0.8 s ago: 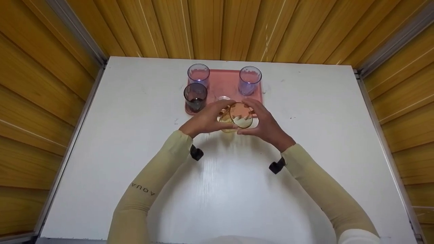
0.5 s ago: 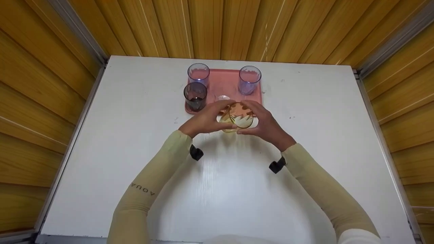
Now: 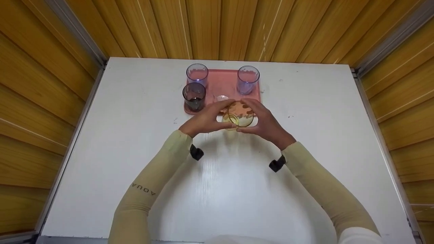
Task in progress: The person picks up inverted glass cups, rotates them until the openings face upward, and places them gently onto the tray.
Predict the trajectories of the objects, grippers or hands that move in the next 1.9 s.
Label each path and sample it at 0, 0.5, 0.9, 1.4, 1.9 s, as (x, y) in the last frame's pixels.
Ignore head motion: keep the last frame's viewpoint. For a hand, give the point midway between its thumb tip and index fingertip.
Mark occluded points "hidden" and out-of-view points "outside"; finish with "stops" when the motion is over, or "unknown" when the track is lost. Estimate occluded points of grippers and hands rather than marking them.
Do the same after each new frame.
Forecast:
amber glass cup: (237, 116) (242, 112) (245, 106) (248, 99) (249, 98)
left hand: (241, 116) (237, 115) (235, 116) (232, 121) (229, 126)
right hand: (242, 117) (244, 113) (247, 106) (251, 100) (252, 97)

